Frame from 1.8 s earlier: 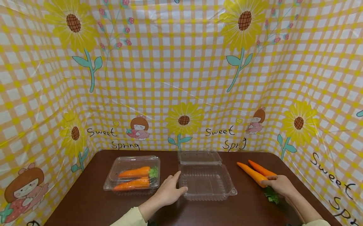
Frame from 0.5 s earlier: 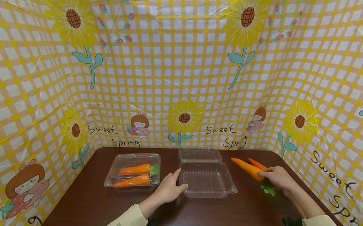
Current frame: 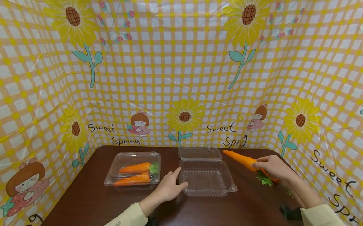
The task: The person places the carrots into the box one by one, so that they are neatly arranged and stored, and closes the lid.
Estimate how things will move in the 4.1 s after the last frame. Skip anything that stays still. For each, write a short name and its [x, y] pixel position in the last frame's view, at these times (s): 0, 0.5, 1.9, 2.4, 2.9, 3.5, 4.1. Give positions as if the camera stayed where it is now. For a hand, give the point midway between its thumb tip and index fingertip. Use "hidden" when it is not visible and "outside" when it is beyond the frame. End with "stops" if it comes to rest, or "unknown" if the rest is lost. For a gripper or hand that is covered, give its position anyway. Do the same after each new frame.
light orange carrot: [244, 161] [231, 158] [204, 169] stops
right hand: [260, 162] [247, 157] [219, 168] [220, 170] [222, 166] [254, 158] [276, 163]

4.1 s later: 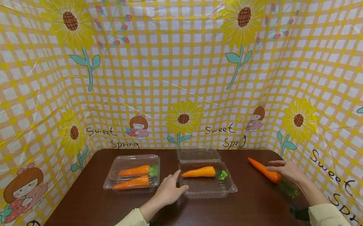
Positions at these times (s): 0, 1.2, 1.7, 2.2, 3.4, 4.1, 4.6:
dark orange carrot: [267, 172] hidden hidden [265, 170] [232, 159] [207, 172] [203, 180]

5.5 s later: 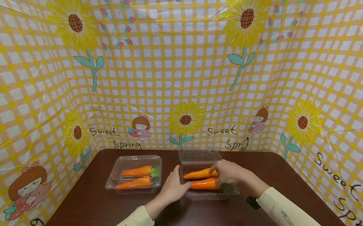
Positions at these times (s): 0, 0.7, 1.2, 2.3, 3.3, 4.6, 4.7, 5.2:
left hand: [195, 171] [191, 161] [194, 161] [191, 146] [193, 169] [194, 187] [195, 189] [196, 194]
right hand: [221, 177] [228, 156] [229, 159] [233, 150] [241, 165] [242, 179] [242, 180] [242, 191]

